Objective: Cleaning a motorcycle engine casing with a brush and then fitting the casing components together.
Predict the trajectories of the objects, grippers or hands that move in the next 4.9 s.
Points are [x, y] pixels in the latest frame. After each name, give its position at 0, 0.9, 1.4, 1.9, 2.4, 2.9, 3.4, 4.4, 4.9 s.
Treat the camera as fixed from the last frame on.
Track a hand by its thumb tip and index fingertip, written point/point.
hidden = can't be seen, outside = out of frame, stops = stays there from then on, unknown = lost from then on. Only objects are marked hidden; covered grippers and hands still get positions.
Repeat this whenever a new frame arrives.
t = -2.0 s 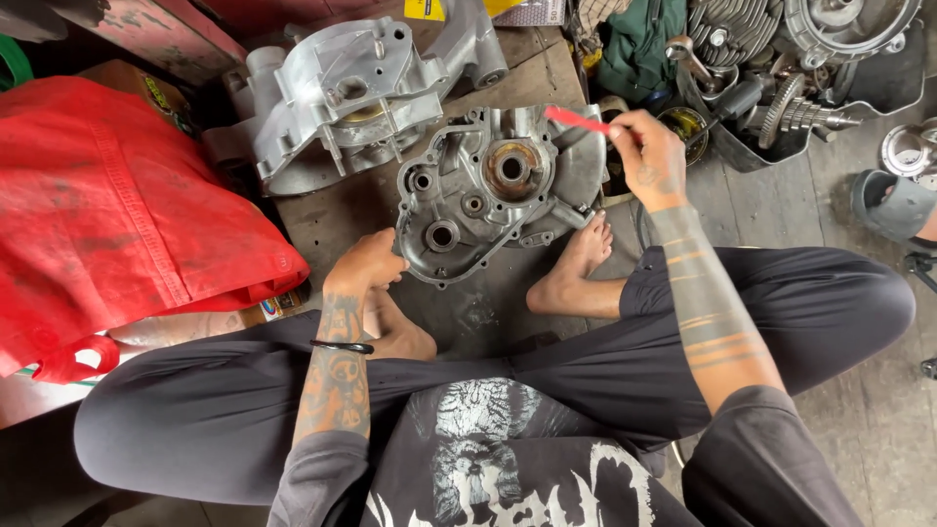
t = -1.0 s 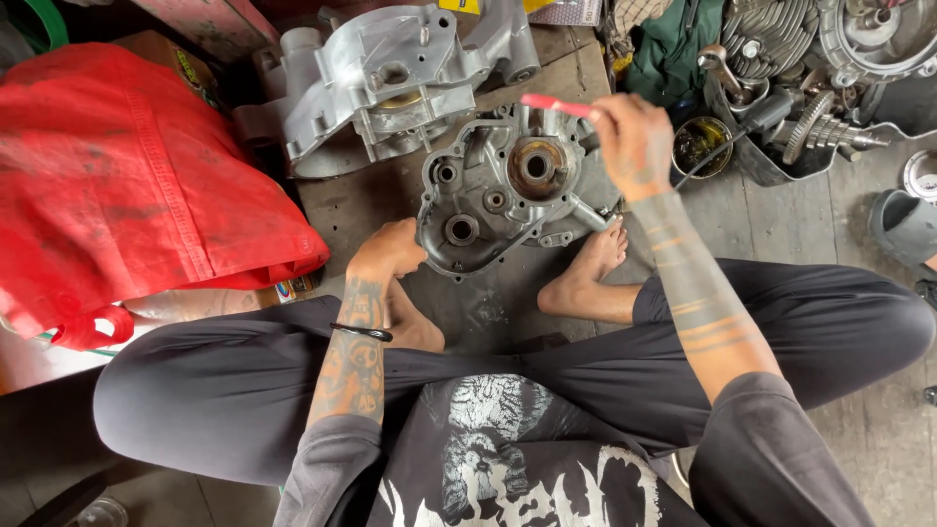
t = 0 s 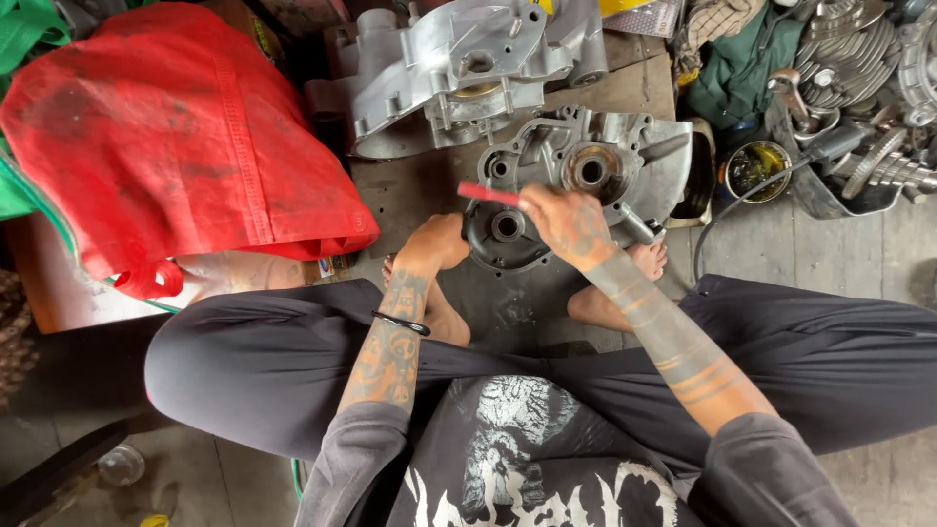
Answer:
red toothbrush: [495, 196] [494, 216] [520, 259] [624, 217] [649, 233] [662, 229] [717, 202] [727, 174] [707, 163]
left hand: [466, 244]/[456, 221] [428, 231]/[425, 214] [451, 226]/[438, 214] [461, 235]/[445, 214] [442, 242]/[443, 247] [447, 243]/[448, 247] [457, 241]/[452, 236] [454, 245]/[439, 219] [458, 246]/[441, 218]
right hand: [530, 194]/[534, 193] [522, 224]/[519, 219] [548, 239]/[544, 238] [644, 223]/[648, 216] [695, 240]/[695, 237] [711, 232]/[716, 231] [735, 223]/[741, 225] [727, 193]/[728, 200] [719, 184]/[723, 190]

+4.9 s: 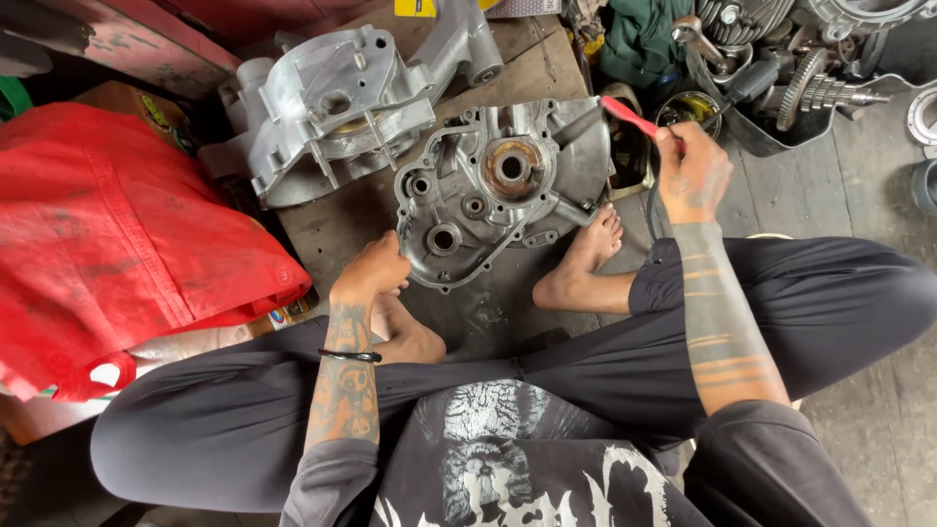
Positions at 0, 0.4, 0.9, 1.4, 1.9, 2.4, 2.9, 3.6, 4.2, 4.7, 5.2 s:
red toothbrush: [634, 120] [614, 128] [579, 144] [580, 155] [562, 150] [574, 160] [584, 157] [582, 203] [600, 206] [611, 212] [619, 188]
right hand: [650, 138]/[657, 143] [637, 145]/[642, 147] [608, 154]/[608, 171] [596, 163]/[595, 180] [585, 164]/[582, 182] [594, 165]/[591, 186] [604, 171]/[599, 190] [605, 225]/[608, 229] [629, 205]/[635, 214] [649, 192]/[661, 199] [640, 169]/[649, 166]

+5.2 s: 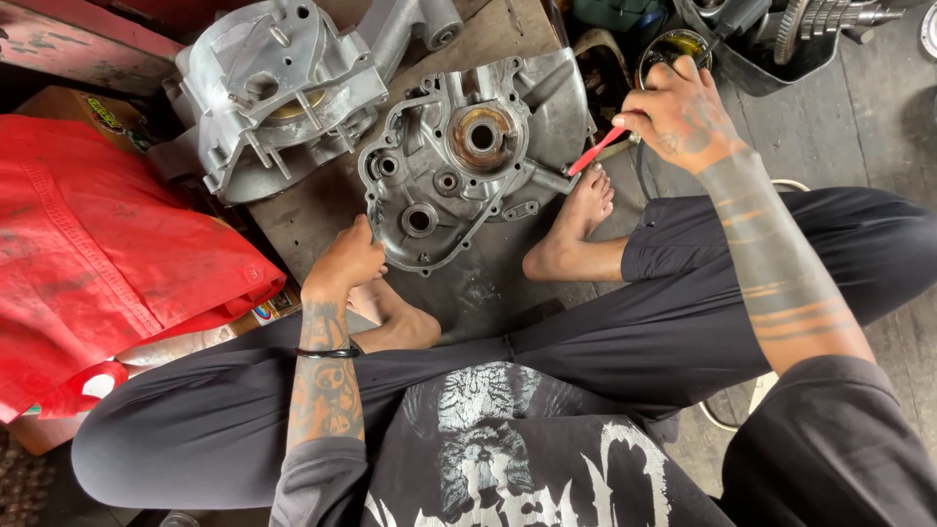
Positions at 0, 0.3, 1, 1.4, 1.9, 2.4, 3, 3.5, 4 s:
red toothbrush: [599, 148] [602, 139] [596, 147] [616, 118] [593, 155] [607, 125] [593, 115] [541, 161] [498, 202]
left hand: [372, 246]/[373, 242] [376, 245]/[376, 242] [377, 246]/[375, 241] [377, 247]/[376, 243] [377, 246]/[376, 241] [379, 247]/[377, 243] [378, 253]/[375, 248] [378, 250]/[374, 238] [385, 251]/[370, 223]
right hand: [619, 125]/[629, 120] [625, 108]/[633, 106] [629, 107]/[648, 108] [637, 96]/[657, 98] [624, 117]/[647, 121] [646, 93]/[660, 103] [620, 105]/[622, 108] [576, 134]/[594, 132] [521, 170]/[546, 169]

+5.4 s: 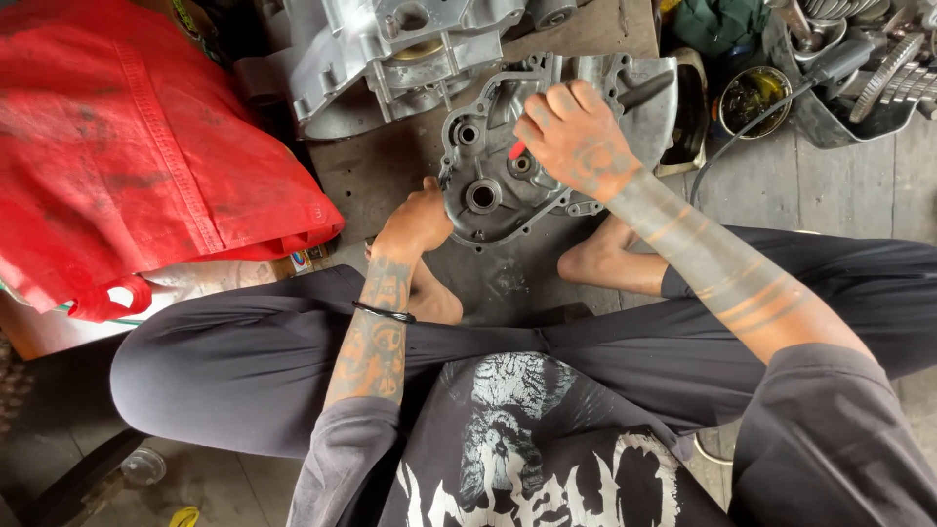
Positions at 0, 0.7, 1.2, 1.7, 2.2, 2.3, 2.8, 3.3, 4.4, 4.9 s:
red toothbrush: [521, 146] [535, 185] [538, 176] [522, 189] [528, 192] [545, 179] [545, 182] [523, 203] [508, 194] [552, 208]
left hand: [448, 204]/[430, 205] [447, 215]/[424, 183] [439, 217]/[423, 184] [438, 212]/[422, 182] [436, 214]/[421, 183] [435, 214]/[420, 184] [438, 214]/[421, 182] [439, 213]/[423, 182] [449, 207]/[431, 176] [444, 209]/[422, 180]
right hand: [537, 120]/[539, 120] [560, 228]/[546, 190] [554, 216]/[543, 187] [555, 216]/[543, 186] [559, 224]/[547, 187] [563, 224]/[553, 188] [564, 227]/[556, 195] [550, 222]/[541, 188] [540, 218]/[531, 185] [571, 224]/[554, 200]

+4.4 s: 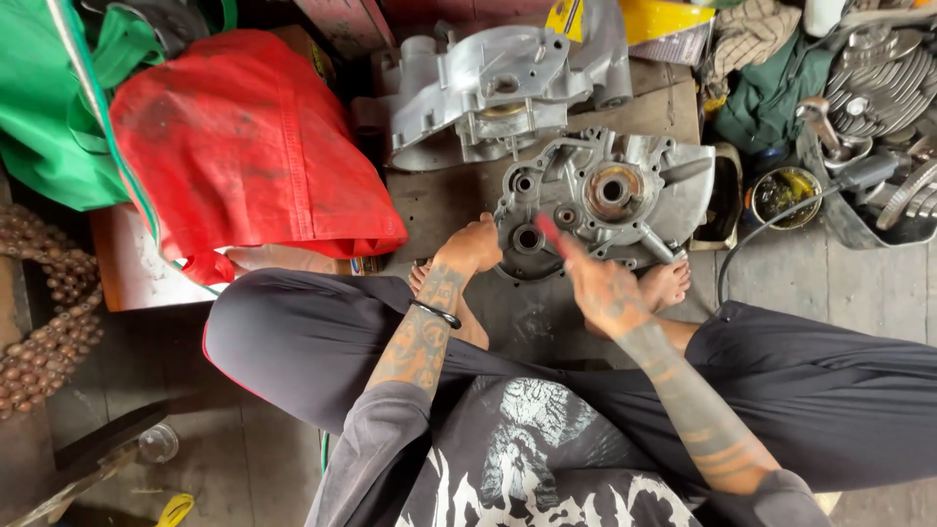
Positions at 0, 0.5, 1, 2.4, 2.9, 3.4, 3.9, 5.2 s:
red toothbrush: [552, 233] [592, 247] [578, 230] [529, 223] [600, 141] [591, 152] [658, 106] [633, 163]
left hand: [492, 245]/[480, 216] [490, 241]/[474, 215] [487, 252]/[475, 227] [480, 257]/[475, 235] [479, 257]/[479, 254] [481, 255]/[477, 245] [484, 255]/[472, 230] [482, 256]/[470, 228]
right hand: [579, 257]/[573, 229] [607, 263]/[594, 242] [602, 244]/[602, 237] [557, 224]/[552, 225] [628, 135]/[630, 134] [626, 141]/[632, 145] [666, 136]/[675, 137] [654, 174]/[668, 185]

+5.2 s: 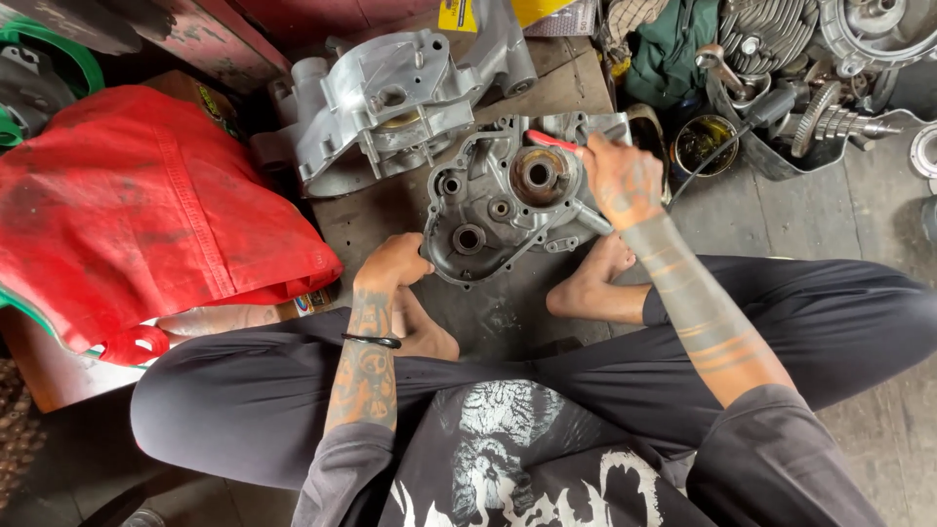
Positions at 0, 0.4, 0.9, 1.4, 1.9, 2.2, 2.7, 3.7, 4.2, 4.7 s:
red toothbrush: [558, 143] [535, 122] [541, 132] [552, 142] [574, 119] [572, 123] [571, 163] [582, 155] [566, 192] [571, 193]
right hand: [580, 151]/[597, 159] [547, 164]/[550, 137] [546, 170]/[557, 137] [560, 178]/[556, 145] [582, 160]/[578, 130] [582, 157]/[569, 123] [589, 205]/[580, 175] [592, 180]/[581, 160] [589, 203]/[578, 187] [584, 227]/[582, 203]

